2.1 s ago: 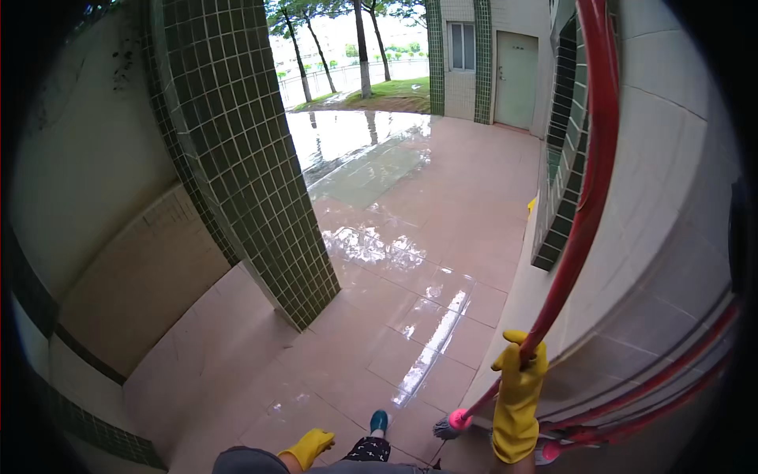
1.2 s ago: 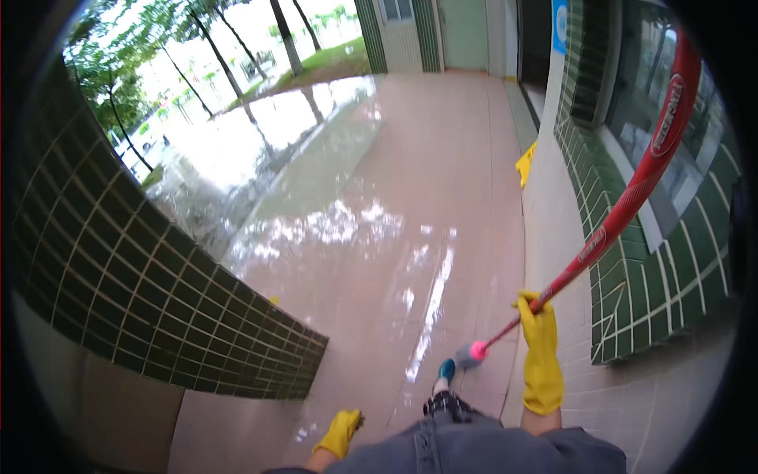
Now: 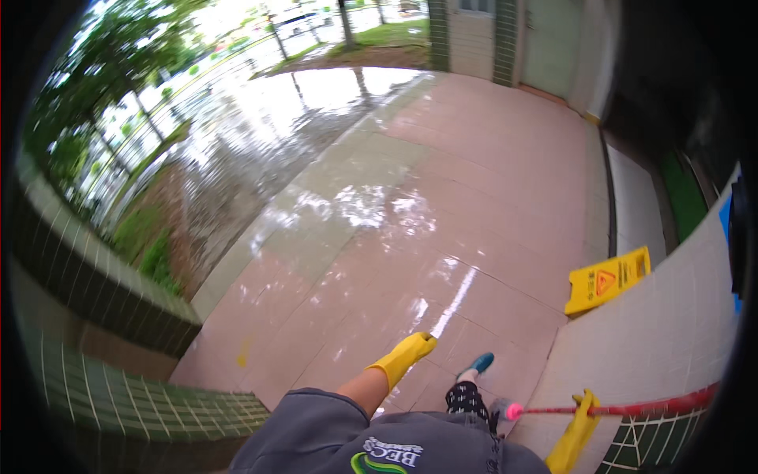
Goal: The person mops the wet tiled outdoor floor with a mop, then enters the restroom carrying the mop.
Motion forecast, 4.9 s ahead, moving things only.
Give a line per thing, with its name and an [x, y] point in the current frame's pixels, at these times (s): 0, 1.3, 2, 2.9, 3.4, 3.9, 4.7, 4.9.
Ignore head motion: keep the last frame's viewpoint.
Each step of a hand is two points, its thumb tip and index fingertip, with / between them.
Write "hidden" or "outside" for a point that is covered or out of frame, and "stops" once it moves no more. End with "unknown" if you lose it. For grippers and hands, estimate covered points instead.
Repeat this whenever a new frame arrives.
red-handled mop with grey string head: [598, 410] [667, 180] [684, 177] [682, 179] [661, 154] [645, 162] [644, 164] [646, 158]
left hand: [432, 342]/[428, 341] [566, 170]/[564, 175] [572, 174]/[569, 181] [683, 200]/[685, 200] [645, 162]/[649, 165] [627, 184]/[626, 184] [641, 168]/[641, 170] [642, 160]/[642, 162]
right hand: [591, 395]/[588, 392] [685, 177]/[681, 177] [691, 173]/[693, 177] unknown

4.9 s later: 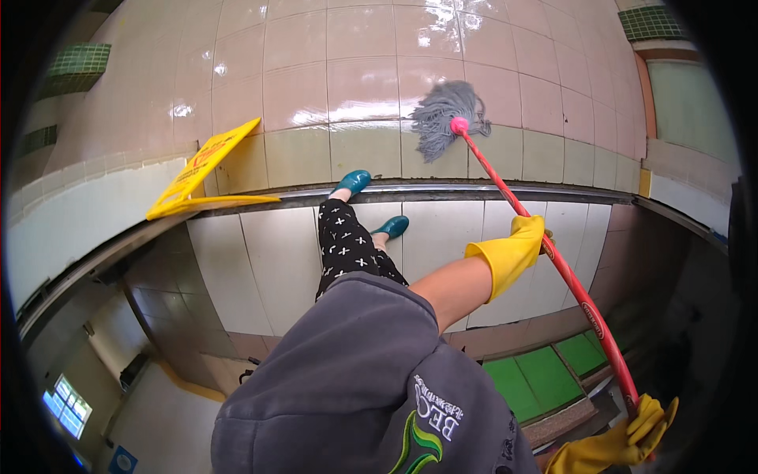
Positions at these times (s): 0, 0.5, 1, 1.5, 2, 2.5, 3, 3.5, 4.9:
red-handled mop with grey string head: [523, 214] [430, 222] [563, 190] [636, 90] [644, 126] [657, 220] [683, 214] [691, 235] [699, 225]
left hand: [538, 218]/[537, 222] [409, 197]/[412, 202] [501, 183]/[511, 196] [624, 105]/[614, 121] [600, 138]/[606, 158] [628, 209]/[620, 223] [657, 203]/[657, 207] [680, 231]/[676, 233] [681, 223]/[681, 228]
right hand: [657, 429]/[674, 397] [639, 316]/[640, 292] [721, 271]/[714, 282] [661, 155]/[661, 141] [668, 184]/[667, 174] [698, 312]/[694, 305] [709, 275]/[709, 266] [724, 288]/[724, 279] [727, 274]/[722, 277]

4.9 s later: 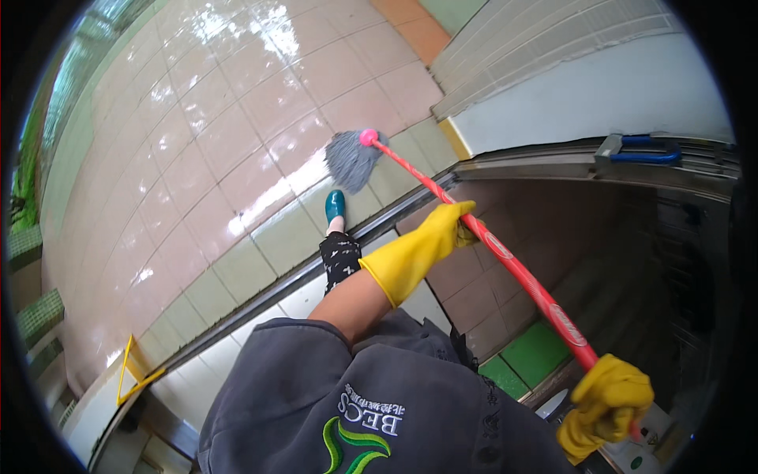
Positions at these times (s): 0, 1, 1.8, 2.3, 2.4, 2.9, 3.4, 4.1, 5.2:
red-handled mop with grey string head: [462, 214] [227, 57] [392, 10] outside outside [194, 42] [175, 117] outside [303, 41]
left hand: [468, 202]/[474, 214] [244, 75]/[254, 87] [421, 60]/[434, 74] outside/[426, 3] outside [200, 54]/[218, 49] [192, 132]/[201, 145] outside/[215, 8] [341, 45]/[355, 41]
right hand: [624, 413]/[601, 406] [291, 57]/[270, 52] unknown

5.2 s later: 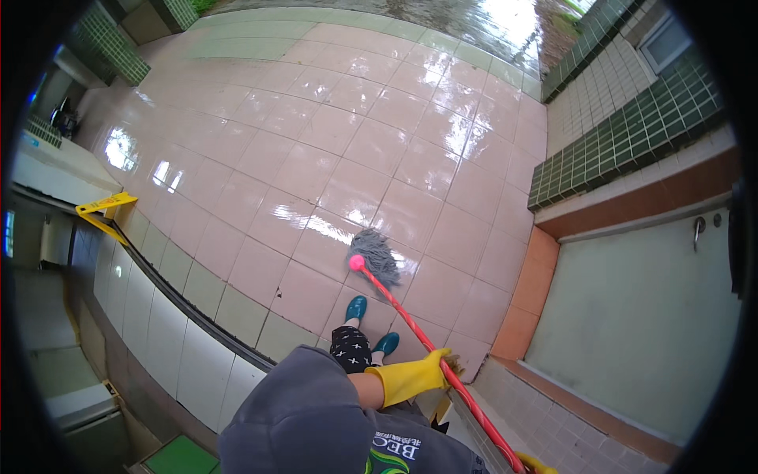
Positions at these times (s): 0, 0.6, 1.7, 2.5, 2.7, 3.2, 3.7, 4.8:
red-handled mop with grey string head: [429, 347] [301, 142] [311, 258] [248, 246] [205, 181] [165, 120] [158, 181] [127, 122]
left hand: [449, 348]/[459, 355] [276, 246]/[287, 254] [339, 261]/[345, 272] [272, 253]/[281, 261] [226, 226]/[240, 234] [149, 222]/[161, 226] [189, 188]/[201, 196] [136, 136]/[146, 141]
right hand: outside/[523, 455] [349, 205]/[351, 206] [369, 402]/[391, 376] [268, 393]/[278, 378] [218, 278]/[227, 275] [170, 157]/[176, 156] [139, 258]/[155, 249] [121, 153]/[130, 148]

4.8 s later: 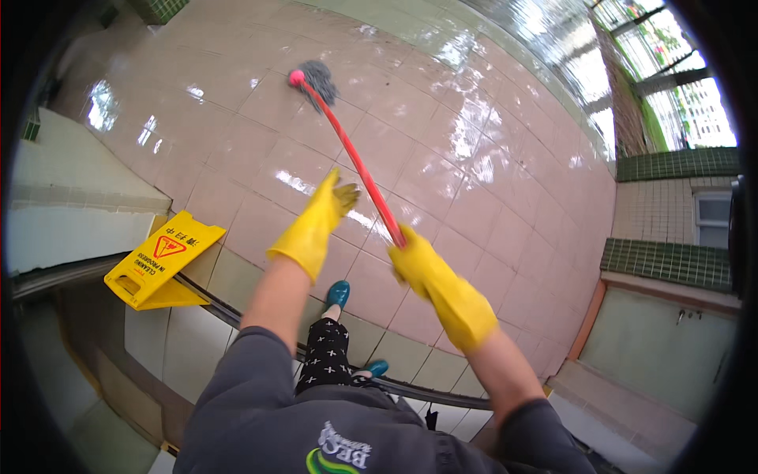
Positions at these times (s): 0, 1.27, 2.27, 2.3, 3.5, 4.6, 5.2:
red-handled mop with grey string head: [348, 146] [415, 368] [178, 148] [173, 153] [389, 407] [579, 371] [590, 365]
left hand: [335, 171]/[342, 178] [437, 368]/[439, 375] [197, 144]/[199, 149] [193, 148]/[196, 151] [385, 376]/[383, 381] [552, 331]/[538, 345] [574, 346]/[569, 351]
right hand: [398, 251]/[395, 230] outside [188, 235]/[201, 210] [190, 238]/[199, 211] outside [565, 431]/[557, 419] [602, 419]/[595, 411]

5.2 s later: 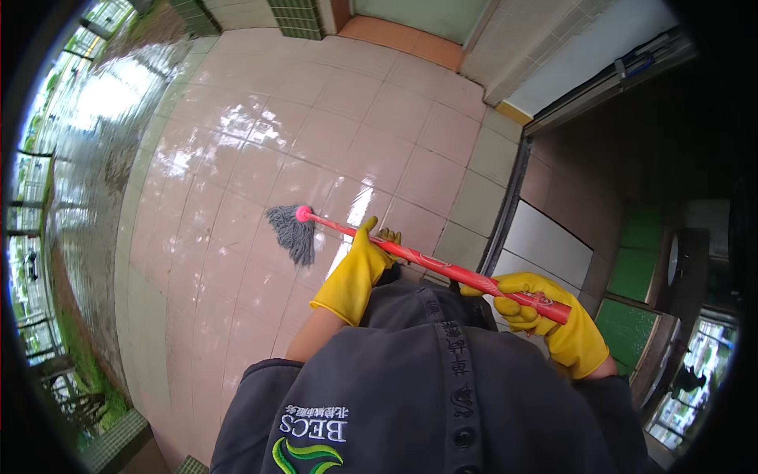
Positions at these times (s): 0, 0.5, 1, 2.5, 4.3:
red-handled mop with grey string head: [385, 245] [492, 140] [524, 83] outside [219, 57]
left hand: [374, 216]/[381, 230] [500, 153]/[499, 163] [523, 100]/[529, 109] [282, 61]/[293, 58] [275, 125]/[282, 128]
right hand: [518, 281]/[481, 293] [617, 190]/[596, 195] [596, 117]/[586, 117] outside [280, 12]/[282, 13]

